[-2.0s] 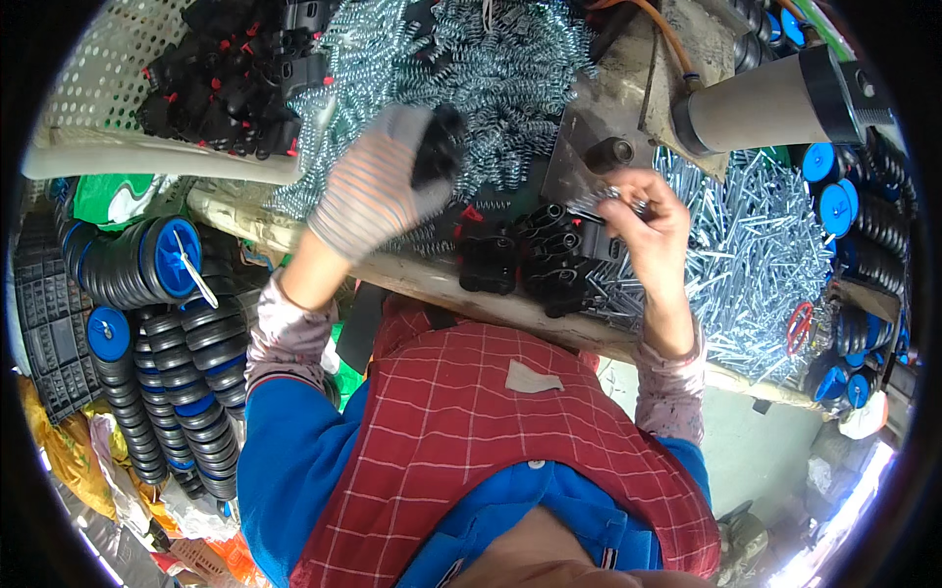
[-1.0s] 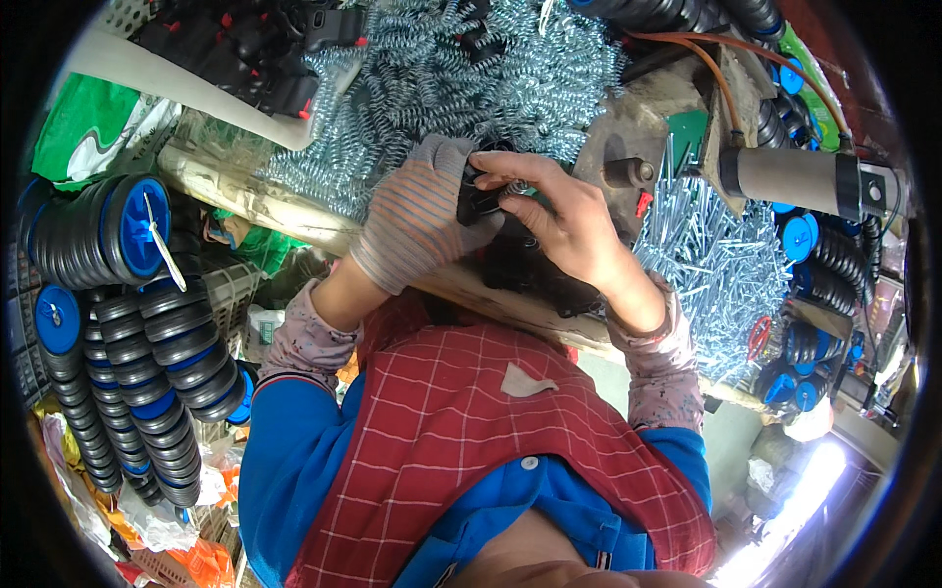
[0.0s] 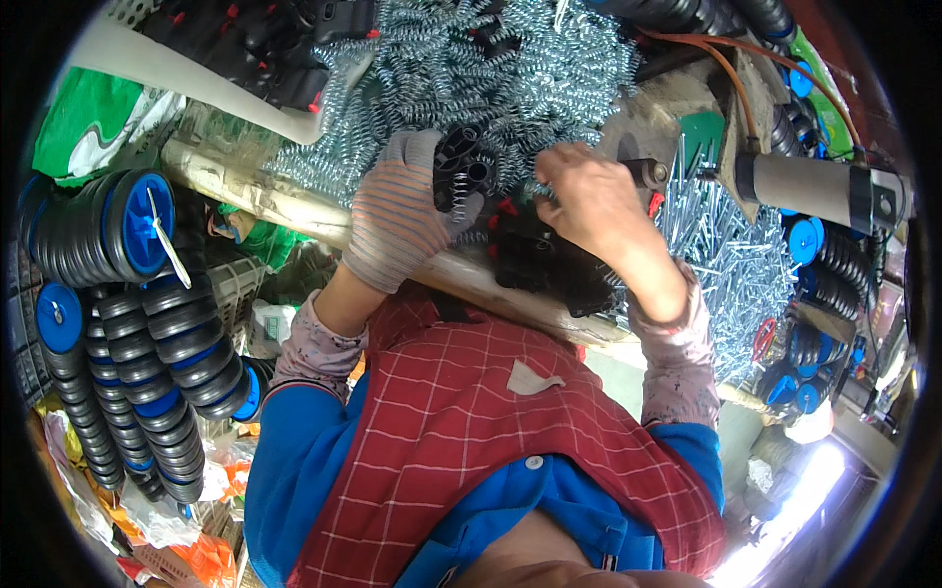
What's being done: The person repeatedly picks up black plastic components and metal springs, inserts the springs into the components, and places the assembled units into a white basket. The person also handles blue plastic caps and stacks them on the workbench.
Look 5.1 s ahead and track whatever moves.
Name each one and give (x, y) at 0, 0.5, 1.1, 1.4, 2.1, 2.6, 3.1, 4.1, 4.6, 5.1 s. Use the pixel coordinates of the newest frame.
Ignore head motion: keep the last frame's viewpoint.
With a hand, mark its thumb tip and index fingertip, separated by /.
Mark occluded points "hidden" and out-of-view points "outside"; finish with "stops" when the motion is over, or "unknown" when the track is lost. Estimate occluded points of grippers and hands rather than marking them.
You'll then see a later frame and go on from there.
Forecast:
black plastic housing: (458, 166) (479, 178) (477, 188) (410, 160) (492, 195) (545, 181) (545, 181) hidden hidden hidden
black plastic housing: hidden hidden hidden hidden (353, 18) (353, 18) (353, 18) (353, 18) outside (511, 189)
metal coil springs: (461, 196) (538, 172) (505, 196) hidden hidden hidden hidden hidden hidden hidden
metal coil springs: hidden hidden hidden hidden (547, 92) (591, 106) (568, 74) (636, 220) (646, 224) (615, 202)
left hand: (467, 194)/(440, 135) (488, 211)/(455, 145) (487, 214)/(462, 155) (437, 191)/(396, 124) (492, 226)/(490, 161) (541, 154)/(515, 94) (542, 89)/(535, 75) (627, 245)/(632, 220) (338, 23)/outside (484, 198)/(493, 159)
right hand: (548, 188)/(544, 170) (540, 191)/(536, 169) (520, 207)/(498, 180) (550, 165)/(541, 152) (535, 106)/(549, 81) (590, 66)/(581, 81) (571, 97)/(578, 61) (625, 226)/(611, 216) (650, 228)/(642, 221) (619, 207)/(615, 192)

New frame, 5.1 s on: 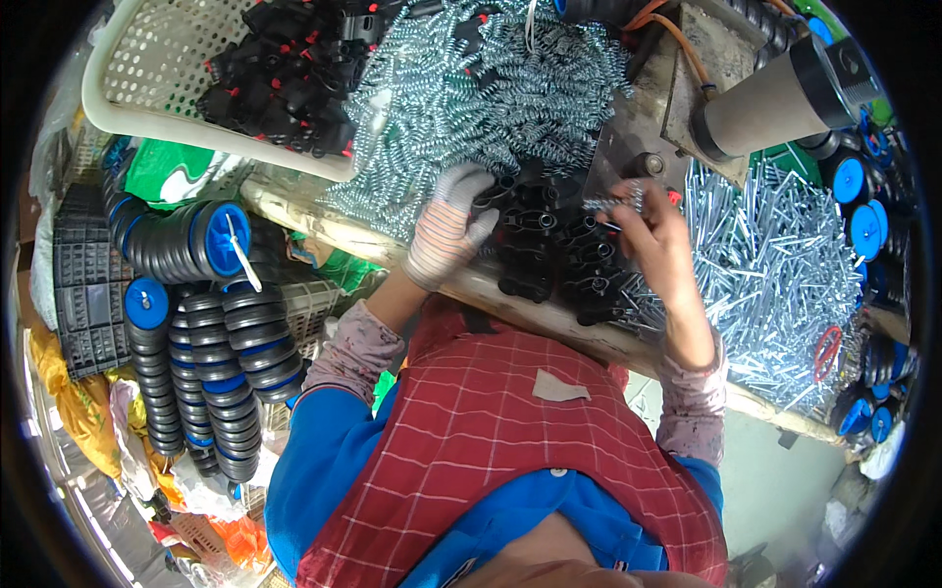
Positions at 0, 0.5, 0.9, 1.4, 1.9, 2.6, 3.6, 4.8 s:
black plastic housing: (500, 201) (495, 205) (534, 192) (534, 192) (534, 192) (534, 192) hidden hidden
black plastic housing: hidden hidden hidden hidden (405, 42) (384, 27) (450, 192) (447, 160)
metal coil springs: (612, 203) (508, 190) (668, 208) (653, 225) (652, 226) (661, 214) (444, 169) hidden
left hand: (492, 214)/(488, 178) (502, 220)/(494, 190) (363, 54)/(351, 33) (341, 53)/(318, 29) (420, 65)/(392, 31) (395, 47)/(369, 21) (464, 206)/(435, 150) (467, 182)/(429, 133)
right hand: (615, 207)/(612, 193) (523, 199)/(512, 174) (669, 223)/(665, 193) (651, 232)/(650, 211) (649, 232)/(649, 209) (666, 222)/(663, 195) (458, 167)/(452, 146) (523, 149)/(512, 127)

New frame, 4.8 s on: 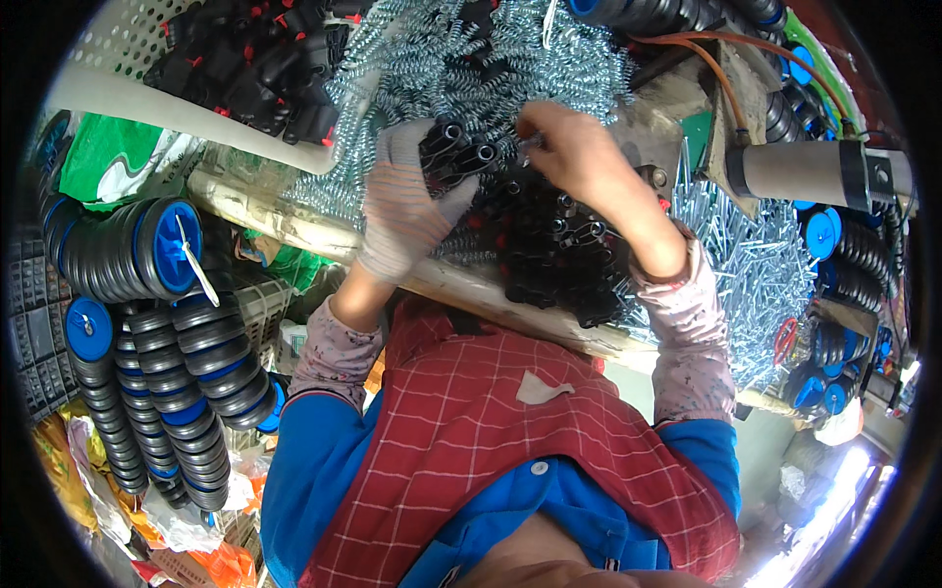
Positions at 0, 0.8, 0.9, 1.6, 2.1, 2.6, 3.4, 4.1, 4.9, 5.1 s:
black plastic housing: (453, 156) (513, 167) (513, 167) (513, 167) (513, 167) (513, 167) (513, 167) (513, 167) hidden hidden
metal coil springs: (527, 144) (628, 227) (632, 234) (639, 261) (641, 236) (641, 222) (668, 250) (683, 222) (679, 253) (671, 247)
left hand: (471, 181)/(434, 124) (625, 242)/(622, 213) (633, 251)/(626, 222) (642, 286)/(636, 251) (642, 251)/(628, 230) (642, 240)/(636, 210) (650, 258)/(659, 231) outside outside outside
right hand: (528, 149)/(519, 125) (623, 238)/(618, 210) (626, 246)/(623, 220) (632, 269)/(622, 253) (644, 239)/(631, 231) (647, 232)/(625, 205) (628, 246)/(624, 229) (672, 219)/(673, 214) (659, 235)/(664, 227) (653, 230)/(654, 226)

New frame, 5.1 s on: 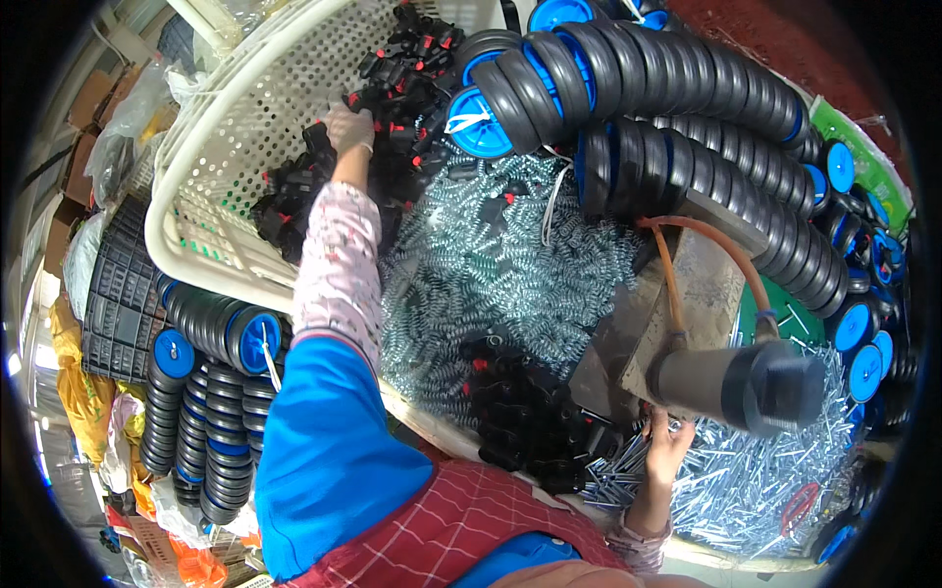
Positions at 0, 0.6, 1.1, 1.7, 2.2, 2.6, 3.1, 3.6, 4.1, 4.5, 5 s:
black plastic housing: hidden (461, 325) (458, 321) (415, 349) (463, 394) (467, 393) (453, 395) stops
black plastic housing: hidden hidden hidden hidden hidden hidden hidden (391, 228) (415, 235) (421, 248) (464, 296)
metal coil springs: (664, 427) (561, 396) (486, 365) (443, 366) (488, 404) (478, 365) (460, 397) hidden hidden hidden hidden
left hand: (369, 108)/(336, 99) (464, 350)/(419, 291) (439, 333)/(439, 301) (396, 345)/(413, 321) (450, 396)/(457, 387) (455, 404)/(448, 392) (457, 406)/(450, 394) (419, 377)/(409, 352) (411, 260)/(380, 220) (417, 269)/(399, 233) (454, 324)/(432, 284)
right hand: (655, 408)/(659, 403) (558, 418)/(568, 393) (492, 364)/(479, 345) (461, 363)/(415, 324) (487, 414)/(486, 376) (477, 370)/(475, 362) (471, 388)/(451, 374) (374, 223)/(422, 211) (384, 218)/(414, 231) (408, 233)/(435, 233) (467, 268)/(459, 281)

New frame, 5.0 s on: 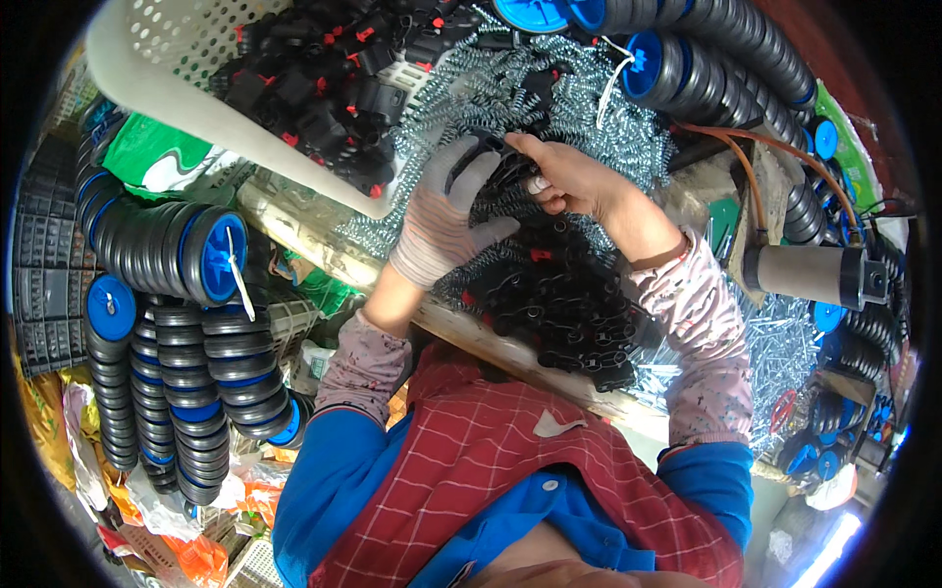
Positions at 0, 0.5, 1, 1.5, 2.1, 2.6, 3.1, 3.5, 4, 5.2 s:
black plastic housing: (500, 173) (463, 191) (428, 231) (399, 259) (477, 259) (459, 244) stops
metal coil springs: (537, 184) (523, 182) (485, 212) (456, 237) (543, 221) (500, 307) (556, 234) (606, 293) (686, 300) (664, 301)
left hand: (499, 204)/(491, 152) (481, 214)/(438, 160) (451, 258)/(397, 199) (425, 284)/(373, 239) (486, 292)/(462, 232) (495, 327)/(476, 301) (476, 256)/(495, 236) (550, 305)/(566, 257) (387, 79)/(391, 65) (360, 134)/(382, 94)
right hand: (511, 140)/(492, 156) (501, 189)/(497, 161) (447, 255)/(447, 217) (471, 244)/(457, 220) (544, 237)/(530, 208) (515, 311)/(508, 290) (556, 251)/(555, 226) (604, 306)/(609, 285) (686, 310)/(687, 298) (660, 307)/(670, 294)

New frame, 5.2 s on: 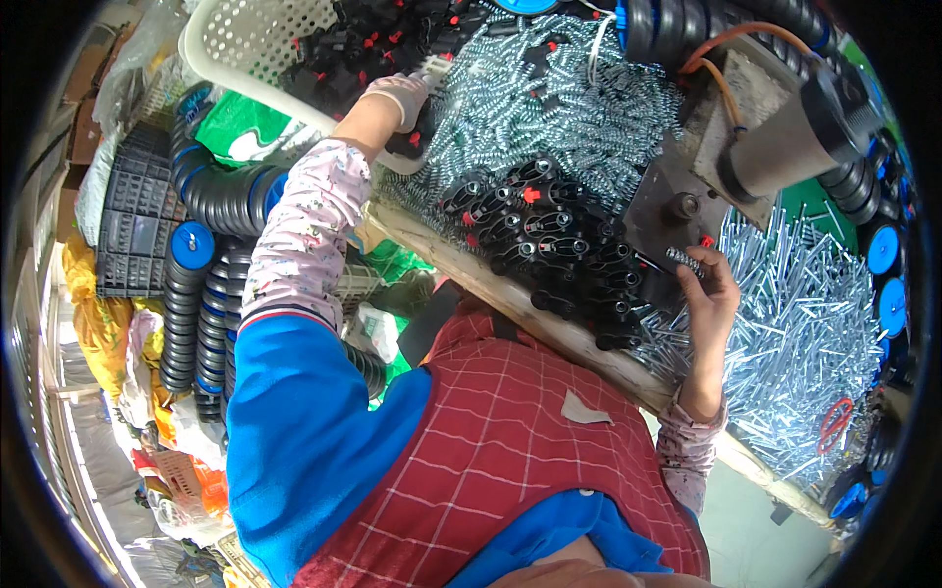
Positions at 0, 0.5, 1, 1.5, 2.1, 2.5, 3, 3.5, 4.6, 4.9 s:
black plastic housing: hidden hidden (442, 134) (453, 142) (478, 139) (458, 157) (447, 177) (449, 189) (474, 133) (496, 155)
metal coil springs: (684, 260) (682, 243) (677, 243) (681, 245) (553, 128) (494, 146) (469, 153) (437, 150) hidden hidden
metal coil spring: hidden hidden hidden hidden hidden hidden hidden hidden (541, 110) (602, 107)
left hand: (398, 115)/(417, 84) (433, 116)/(448, 84) (428, 113)/(448, 88) (454, 154)/(459, 96) (483, 154)/(470, 90) (473, 182)/(444, 119) (462, 209)/(428, 156) (471, 223)/(447, 181) (487, 159)/(458, 135) (495, 187)/(480, 154)
right hand: (680, 267)/(690, 252) (674, 251)/(682, 234) (672, 252)/(678, 234) (674, 252)/(681, 235) (547, 147)/(543, 116) (502, 161)/(486, 134) (481, 170)/(458, 138) (439, 163)/(429, 143) (533, 123)/(536, 102) (579, 106)/(589, 105)

